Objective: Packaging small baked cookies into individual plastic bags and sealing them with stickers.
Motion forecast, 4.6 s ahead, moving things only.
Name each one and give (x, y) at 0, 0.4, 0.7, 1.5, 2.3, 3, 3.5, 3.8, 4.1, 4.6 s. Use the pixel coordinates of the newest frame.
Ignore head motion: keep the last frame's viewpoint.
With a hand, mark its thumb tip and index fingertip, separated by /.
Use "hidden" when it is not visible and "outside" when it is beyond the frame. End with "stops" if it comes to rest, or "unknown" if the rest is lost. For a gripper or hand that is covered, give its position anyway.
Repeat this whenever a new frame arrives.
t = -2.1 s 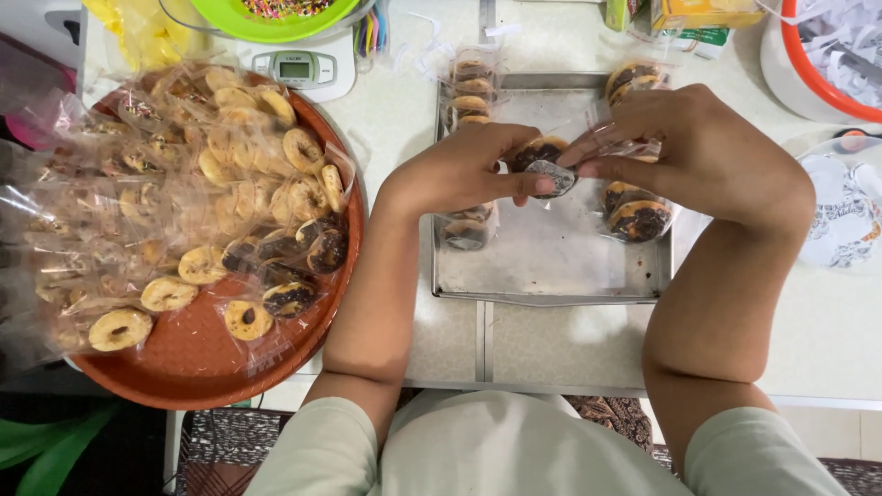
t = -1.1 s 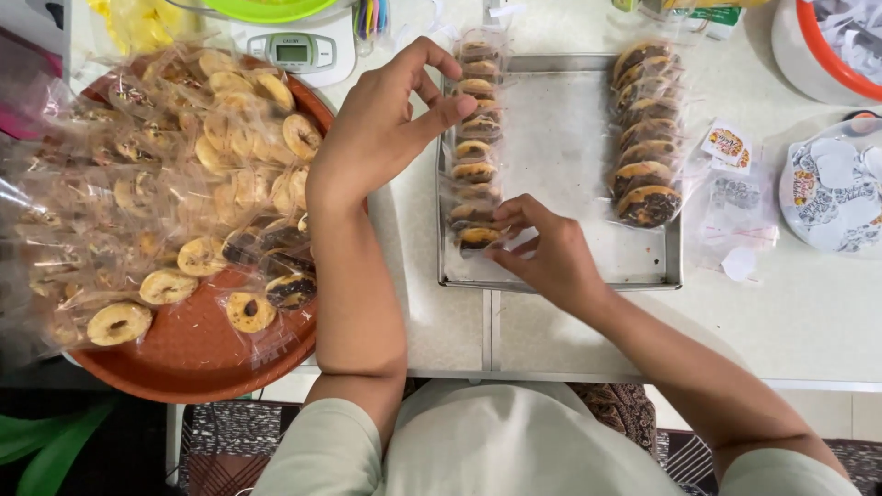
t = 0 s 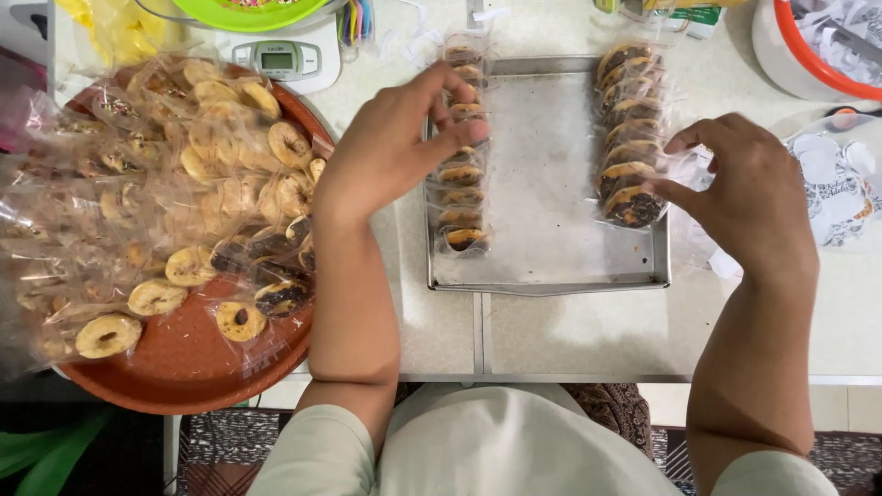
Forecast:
bagged chocolate cookie: (633, 207) (634, 199) (564, 168) (522, 146) (521, 153) (526, 161) (533, 170) (536, 172) (534, 171) (527, 162)
black-and-white label sticker: hidden hidden hidden hidden (720, 60) (738, 58) (615, 112) (575, 160) (553, 177) (541, 171)
left hand: (488, 128)/(470, 105) (553, 181)/(533, 157) (577, 209)/(557, 179) (534, 176)/(496, 168) (536, 181)/(515, 146) (544, 193)/(511, 173) (544, 204)/(518, 179) (547, 205)/(539, 166) (546, 204)/(524, 180) (547, 196)/(516, 175)
right hand: (647, 187)/(673, 156) (663, 194)/(662, 184) (621, 177)/(613, 148) (804, 176)/(823, 162) (710, 95)/(755, 57) (791, 30)/(763, 41) (646, 95)/(637, 89) (603, 155)/(594, 141) (593, 169)/(579, 161) (572, 186)/(564, 159)

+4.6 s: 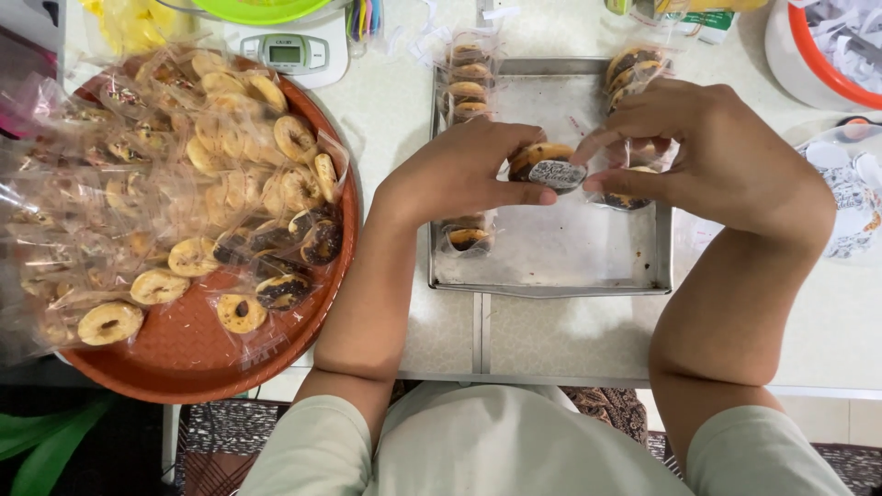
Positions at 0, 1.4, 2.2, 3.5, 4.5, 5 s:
bagged chocolate cookie: (546, 165) (551, 238) (467, 257) (459, 262) stops
bagged chocolate cookie: (628, 193) (628, 193) (628, 193) (566, 184) (527, 156) (531, 169)
left hand: (561, 199)/(530, 177) (483, 180)/(482, 125) (457, 127)/(443, 111) (570, 213)/(538, 191) (538, 175)/(495, 169) (544, 191)/(507, 181)
right hand: (587, 190)/(579, 163) (590, 249)/(577, 215) (480, 264)/(492, 251) (596, 168)/(609, 158) unknown

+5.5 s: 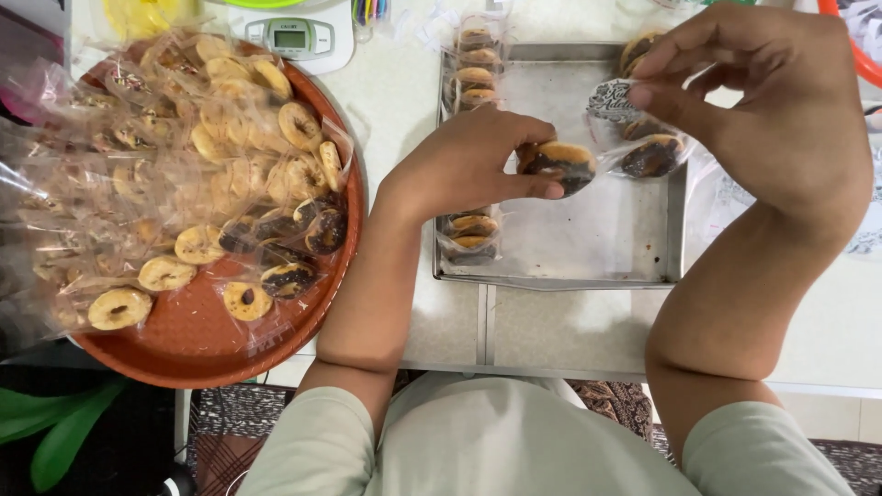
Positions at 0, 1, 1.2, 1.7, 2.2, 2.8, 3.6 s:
bagged chocolate cookie: (560, 167) (555, 157) (553, 155) (553, 143) (583, 191) (466, 271) (457, 271)
black-and-white label sticker: (613, 99) (567, 148) (563, 155) (559, 148) hidden hidden hidden
left hand: (569, 192)/(524, 177) (568, 173)/(543, 163) (568, 183)/(539, 160) (558, 155)/(539, 150) (526, 121)/(516, 109) (487, 118)/(486, 95) (560, 159)/(539, 129)
right hand: (625, 90)/(648, 68) (597, 158)/(583, 126) (583, 146)/(584, 131) (584, 147)/(606, 70) (622, 210)/(626, 159) (496, 278)/(492, 260) (671, 151)/(678, 143)

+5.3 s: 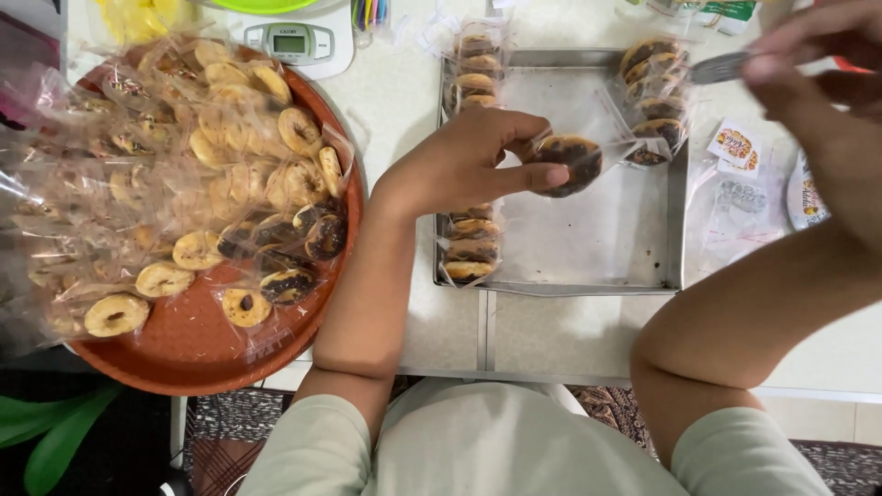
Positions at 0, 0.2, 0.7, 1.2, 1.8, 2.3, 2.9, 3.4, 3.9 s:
bagged chocolate cookie: (564, 164) (561, 161) (558, 167) (558, 146) (556, 140) (565, 100) (544, 54) stops
black-and-white label sticker: (721, 68) (625, 117) (574, 169) (566, 152) (564, 143) (573, 116) (543, 63) (540, 57) (546, 54)
left hand: (567, 173)/(510, 170) (565, 176)/(513, 173) (565, 186)/(533, 179) (561, 152)/(535, 164) (552, 146)/(539, 159) (558, 130)/(545, 101) (467, 86)/(458, 79) (438, 70)/(435, 79) (428, 44)/(433, 60)
right hand: (714, 56)/(744, 47) (643, 104)/(652, 89) (606, 147)/(595, 140) (605, 127)/(610, 108) (645, 93)/(649, 59) (582, 114)/(594, 23) (551, 62)/(560, 41) (558, 44)/(566, 7) (592, 25)/(603, 13)

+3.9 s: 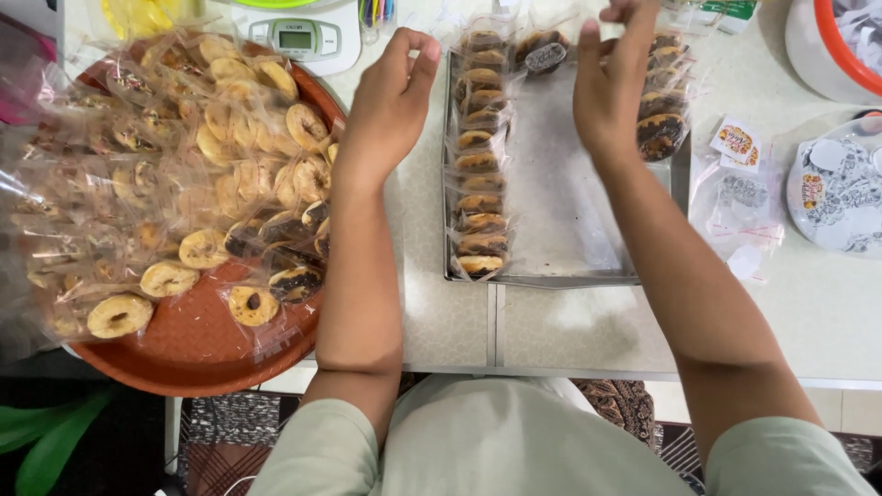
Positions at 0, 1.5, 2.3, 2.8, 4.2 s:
left hand: (435, 48)/(437, 64) (398, 111)/(444, 75) (397, 111)/(443, 76) (399, 120)/(445, 81) (393, 133)/(436, 93)
right hand: (592, 30)/(603, 18) (553, 124)/(522, 95) (547, 129)/(524, 102) (536, 134)/(507, 102) (553, 115)/(525, 85)

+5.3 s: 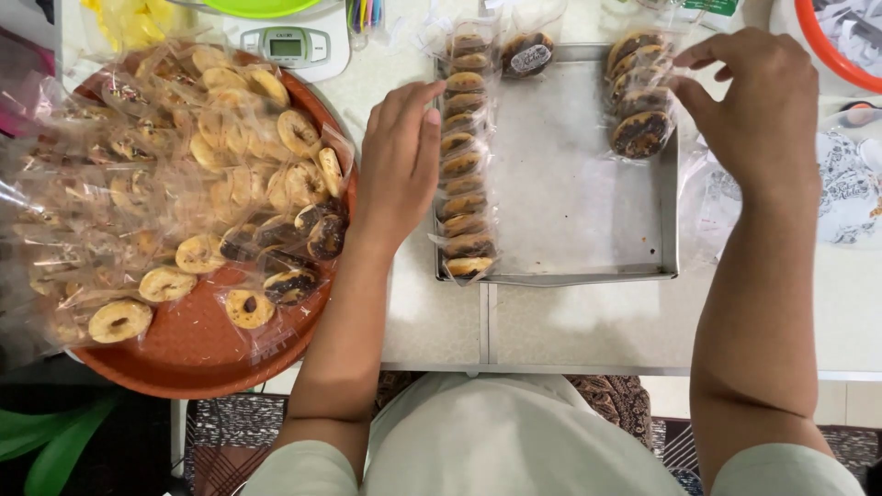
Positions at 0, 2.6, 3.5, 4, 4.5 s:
bagged chocolate cookie: (641, 134) (537, 142) (555, 161) (548, 159) (550, 166)
black-and-white label sticker: hidden (843, 91) (642, 138) (628, 159) (619, 161)
left hand: (430, 112)/(444, 85) (546, 160)/(527, 124) (566, 178)/(540, 167) (564, 172)/(528, 173) (565, 178)/(526, 179)
right hand: (671, 81)/(677, 65) (808, 93)/(794, 82) (668, 139)/(658, 129) (662, 152)/(641, 144) (637, 148)/(630, 146)

